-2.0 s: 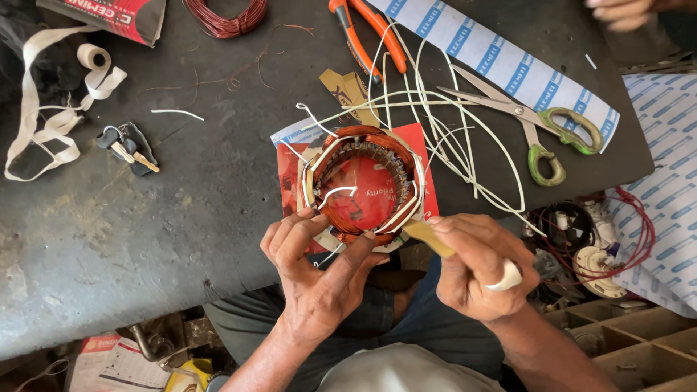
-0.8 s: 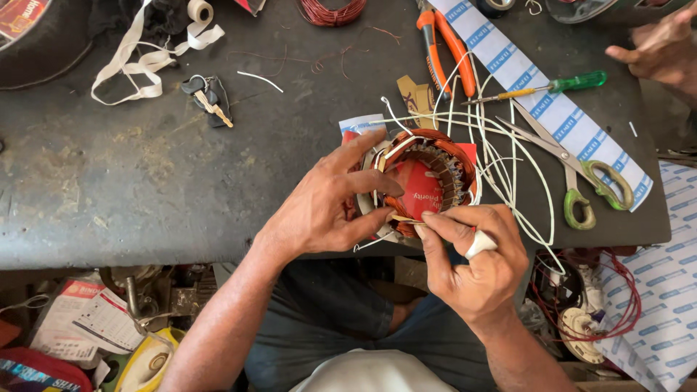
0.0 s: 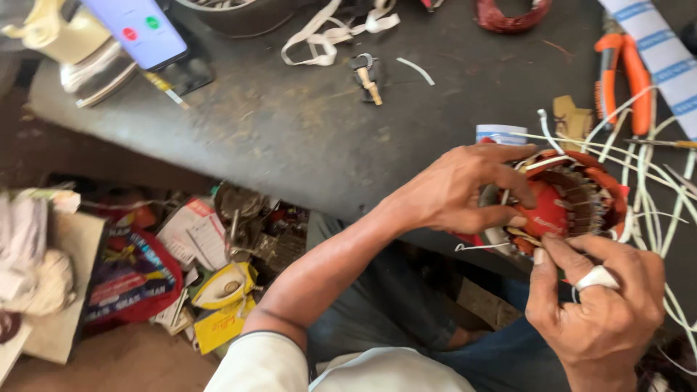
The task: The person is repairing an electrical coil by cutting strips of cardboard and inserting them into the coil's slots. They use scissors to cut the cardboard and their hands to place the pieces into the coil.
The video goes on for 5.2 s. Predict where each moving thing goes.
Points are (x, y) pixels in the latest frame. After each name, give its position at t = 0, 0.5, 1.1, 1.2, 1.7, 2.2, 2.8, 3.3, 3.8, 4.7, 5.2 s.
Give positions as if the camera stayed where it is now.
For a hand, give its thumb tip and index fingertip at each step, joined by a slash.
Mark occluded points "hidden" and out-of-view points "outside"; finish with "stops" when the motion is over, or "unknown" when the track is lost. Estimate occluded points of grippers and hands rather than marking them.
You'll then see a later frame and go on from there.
copper-wound stator coil: (558, 207) (552, 213) (552, 213) (552, 213) (552, 213) (552, 213) (552, 213) (552, 213) (552, 213) (537, 213) (534, 208)
brown cardboard strip: (525, 236) (540, 246) stops
smartphone with lit screen: (139, 27) (139, 27) (139, 27) (139, 27) (139, 27) (139, 27) (127, 19) (420, 196) hidden hidden hidden
left hand: (511, 219)/(524, 200) (421, 191)/(419, 154) (214, 68)/(129, 39) (218, 70)/(134, 40) (222, 76)/(144, 40) (225, 72)/(145, 27) outside (388, 228)/(352, 178) outside (522, 210)/(519, 194) (477, 180)/(473, 161)
right hand: (546, 247)/(553, 240) (589, 295)/(620, 281) (588, 294)/(631, 290) (588, 294)/(630, 290) (586, 290)/(629, 287) (584, 288)/(628, 286) (582, 289)/(628, 283) (573, 285)/(613, 285) (561, 285)/(604, 287) (510, 276)/(620, 226) (530, 278)/(610, 224)

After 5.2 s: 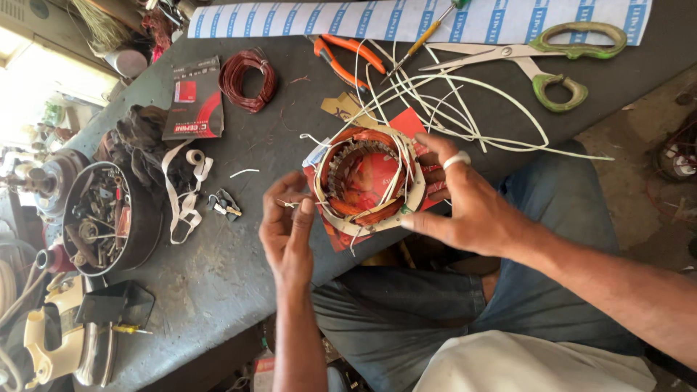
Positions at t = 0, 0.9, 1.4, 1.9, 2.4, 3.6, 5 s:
copper-wound stator coil: (365, 179) (380, 206) (407, 238) (409, 251) (410, 259) (360, 188) (369, 183)
green-handled scissors: (518, 52) (518, 52) (518, 52) (518, 52) (518, 52) (518, 52) (528, 63)
left hand: (315, 201)/(308, 189) (397, 259)/(299, 214) (432, 313)/(343, 262) (411, 310)/(341, 291) (364, 312)/(328, 265) (340, 236)/(268, 203) (395, 206)/(389, 203)
right hand: (406, 222)/(420, 136) (422, 274)/(437, 160) (446, 291)/(464, 192) (442, 286)/(458, 204) (441, 276)/(456, 214) (433, 160)/(428, 131) (548, 102)/(578, 72)

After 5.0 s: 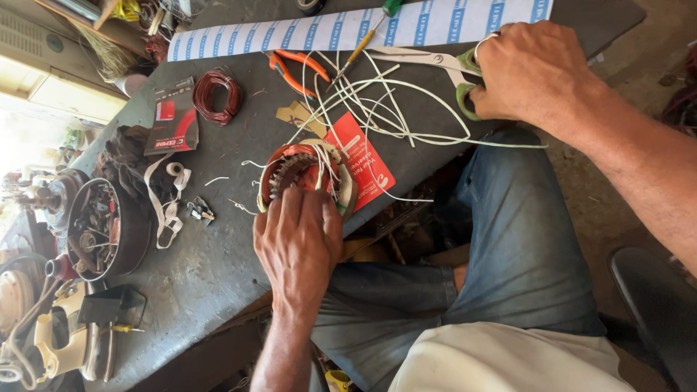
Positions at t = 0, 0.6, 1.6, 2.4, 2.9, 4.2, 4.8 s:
brown cardboard strip: hidden hidden (313, 199) (316, 218) (309, 207) (316, 215) (303, 214)
green-handled scissors: (452, 62) (479, 91) (366, 224) (449, 63) (425, 41) stops
left hand: (328, 202)/(321, 199) (320, 201)/(310, 197) (300, 202)/(301, 194) (303, 216)/(293, 200) (293, 212)/(287, 208) (337, 232)/(307, 220) (295, 222)/(287, 205)
right hand: (479, 96)/(503, 66) (488, 139)/(512, 106) (380, 252)/(394, 230) (461, 117)/(498, 86) (362, 166)/(346, 133) (346, 200)/(329, 195) (329, 212)/(316, 197)

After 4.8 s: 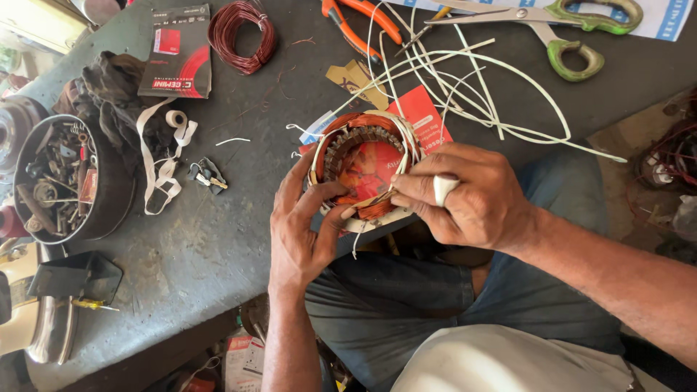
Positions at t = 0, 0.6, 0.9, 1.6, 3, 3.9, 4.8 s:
copper-wound stator coil: (365, 171) (364, 169) (364, 169) (368, 167) (398, 240) (366, 168) (368, 160)
brown cardboard strip: (372, 200) (358, 210) (359, 210) (387, 199) (387, 199) (387, 199) (409, 194)
green-handled scissors: (534, 16) (534, 16) (534, 16) (534, 16) (534, 16) (534, 16) (544, 34)
left hand: (347, 206)/(340, 185) (351, 206)/(340, 186) (354, 206)/(343, 185) (372, 209)/(274, 166) (406, 295)/(314, 240) (347, 216)/(256, 182) (384, 188)/(382, 184)
right hand: (402, 202)/(396, 183) (389, 209)/(375, 201) (388, 210)/(380, 204) (397, 169)/(387, 143) (424, 286)/(464, 202) (455, 210)/(439, 135) (566, 83)/(580, 52)

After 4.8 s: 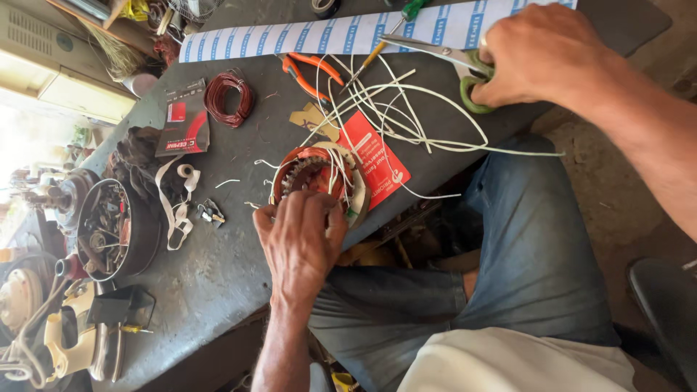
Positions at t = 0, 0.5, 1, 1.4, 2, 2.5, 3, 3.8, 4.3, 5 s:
brown cardboard strip: (338, 210) (349, 207) (367, 199) (370, 201) (320, 224) (329, 220) (330, 208) (328, 220) (319, 216) (313, 224)
green-handled scissors: (455, 57) (423, 212) (440, 215) (441, 213) (493, 45) (469, 52) stops
left hand: (334, 207)/(327, 204) (335, 204)/(332, 187) (373, 196)/(376, 184) (377, 191)/(375, 184) (308, 221)/(306, 209) (317, 218)/(302, 212) (357, 234)/(327, 226) (361, 234)/(330, 227) (302, 233)/(289, 217) (307, 221)/(293, 207)
right hand: (491, 92)/(501, 63) (431, 260)/(446, 211) (452, 249)/(473, 226) (456, 240)/(476, 224) (526, 94)/(547, 47) (336, 210)/(292, 191) (351, 196)/(345, 187) (352, 205)/(343, 201) (347, 213)/(335, 200) (328, 220)/(314, 213)

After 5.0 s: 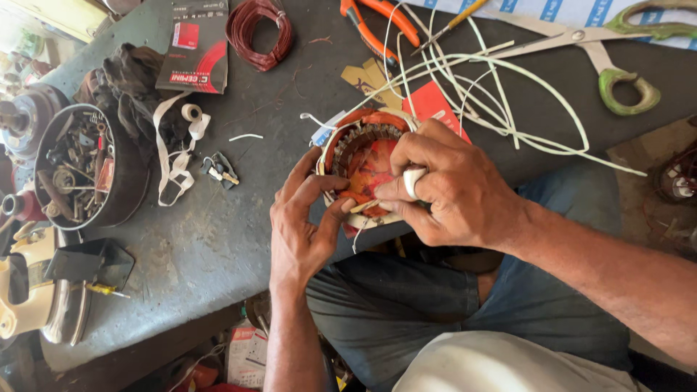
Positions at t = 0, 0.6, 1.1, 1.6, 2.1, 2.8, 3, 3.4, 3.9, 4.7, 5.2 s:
copper-wound stator coil: (370, 166) (372, 166) (375, 165) (375, 166) (374, 165) (372, 165) (377, 166) (373, 167) (385, 198) (404, 239) (384, 207)
brown cardboard strip: (365, 206) (368, 205) (384, 199) (384, 199) (393, 195) (394, 201) (389, 202) (379, 205) stops
left hand: (354, 201)/(339, 182) (350, 202)/(333, 176) (374, 196)/(287, 158) (366, 207)/(285, 167) (365, 204)/(374, 194) (385, 214)/(382, 203) (387, 219)/(364, 197) (387, 226)/(273, 158) (402, 251)/(288, 229) (421, 298)/(324, 250) (404, 280)/(310, 211)
right hand: (391, 206)/(379, 195) (402, 216)/(376, 190) (397, 195)/(425, 99) (423, 176)/(430, 103) (415, 193)/(412, 182) (404, 226)/(410, 190) (414, 222)/(440, 154) (399, 202)/(425, 101) (409, 271)/(442, 146) (429, 286)/(465, 206) (421, 271)/(426, 149)

